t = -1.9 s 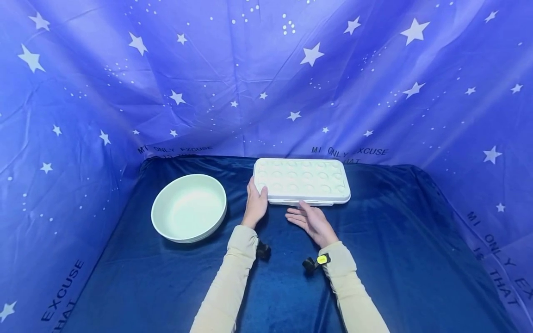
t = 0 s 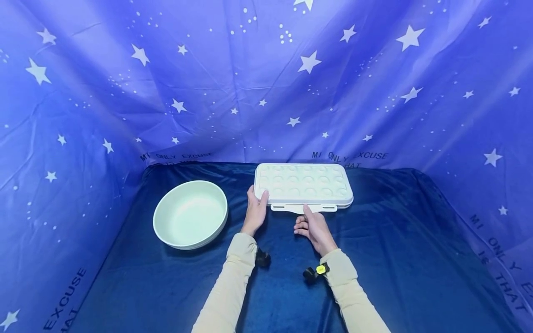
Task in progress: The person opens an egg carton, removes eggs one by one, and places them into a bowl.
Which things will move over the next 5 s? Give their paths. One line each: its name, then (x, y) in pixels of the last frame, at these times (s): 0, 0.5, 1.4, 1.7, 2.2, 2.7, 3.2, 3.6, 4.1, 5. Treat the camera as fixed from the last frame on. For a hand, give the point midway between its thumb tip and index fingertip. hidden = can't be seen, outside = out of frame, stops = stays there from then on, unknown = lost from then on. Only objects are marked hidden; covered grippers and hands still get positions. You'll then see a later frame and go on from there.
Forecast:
white egg carton lid: (303, 184) (305, 174) (304, 147) (304, 144) stops
right hand: (308, 212) (314, 191) (308, 141) (306, 131) (305, 128) (305, 129) (303, 166) (288, 185) (272, 195) (265, 196)

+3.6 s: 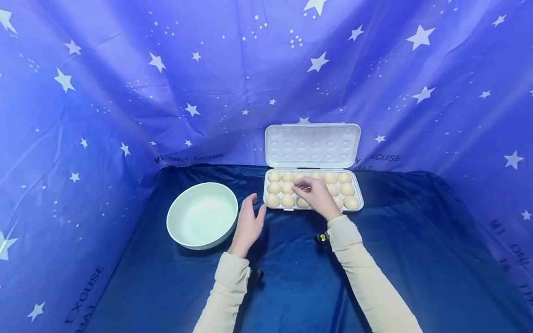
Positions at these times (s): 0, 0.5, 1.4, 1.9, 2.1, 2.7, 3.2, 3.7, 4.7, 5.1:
egg: (273, 201) (273, 201) (272, 199) (271, 198) (272, 197) (248, 189) (221, 208) (220, 215) (212, 220) (212, 220)
left hand: (266, 199) (225, 206) (176, 211) stops
right hand: (300, 186) (283, 197) (276, 198) (275, 198) (276, 196) (251, 191) (223, 212) (226, 219) (242, 196) (265, 187)

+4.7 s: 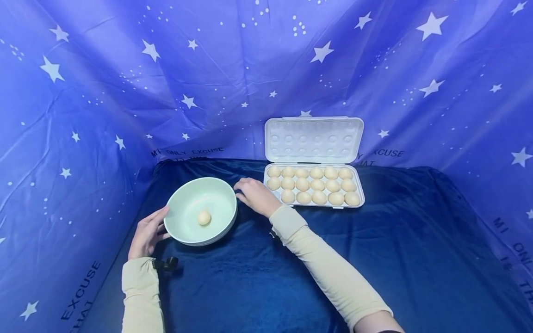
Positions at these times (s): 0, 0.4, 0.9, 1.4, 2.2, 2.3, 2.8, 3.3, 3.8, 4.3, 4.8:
egg: (274, 183) (272, 183) (269, 183) (270, 182) (249, 175) (242, 177) (219, 189) (218, 196) (219, 199) (216, 202) (205, 211)
right hand: (241, 192) (264, 183) (277, 185) (276, 184) (255, 173) (247, 175) (222, 188) (223, 200) (224, 202) (225, 196) (263, 172)

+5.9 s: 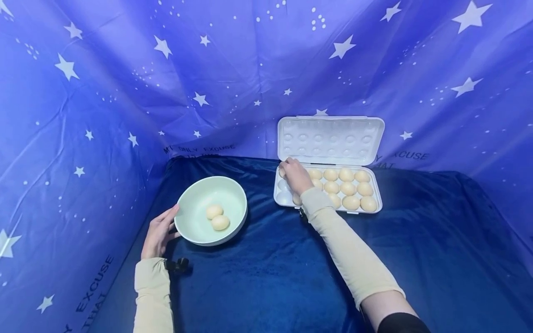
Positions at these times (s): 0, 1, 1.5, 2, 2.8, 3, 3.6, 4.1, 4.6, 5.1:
egg: (283, 171) (245, 174) (232, 187) (230, 198) (230, 201) (231, 200) (229, 203) (230, 208) stops
right hand: (289, 171) (249, 174) (236, 189) (236, 197) (236, 197) (236, 197) (231, 198) (281, 190) (306, 199) (304, 198)

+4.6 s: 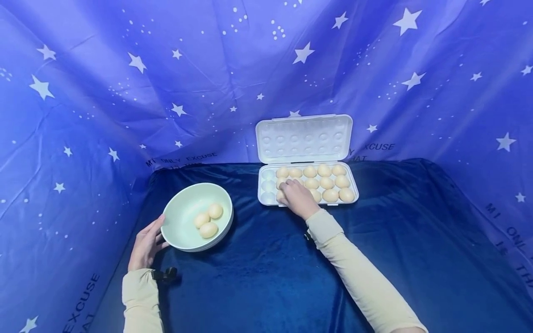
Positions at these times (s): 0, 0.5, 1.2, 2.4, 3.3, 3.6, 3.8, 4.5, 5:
egg: (281, 196) (282, 195) (271, 188) (214, 218) (214, 220) stops
right hand: (287, 196) (285, 195) (275, 188) (220, 221) (219, 221) (221, 223) (221, 222) (254, 195) (288, 183)

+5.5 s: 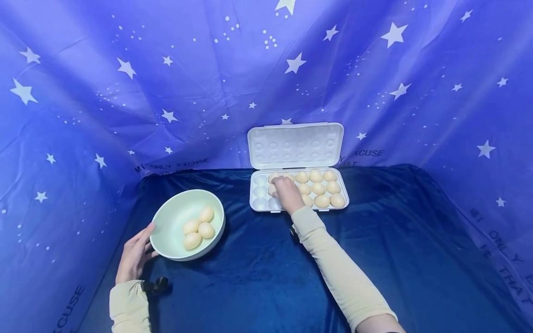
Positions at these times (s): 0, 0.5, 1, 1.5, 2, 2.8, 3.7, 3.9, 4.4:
egg: (272, 189) (273, 189) (264, 184) (232, 195) (212, 211) (209, 221) stops
right hand: (279, 188) (279, 188) (270, 184) (237, 196) (216, 212) (214, 219) (218, 204) (236, 192) (275, 179)

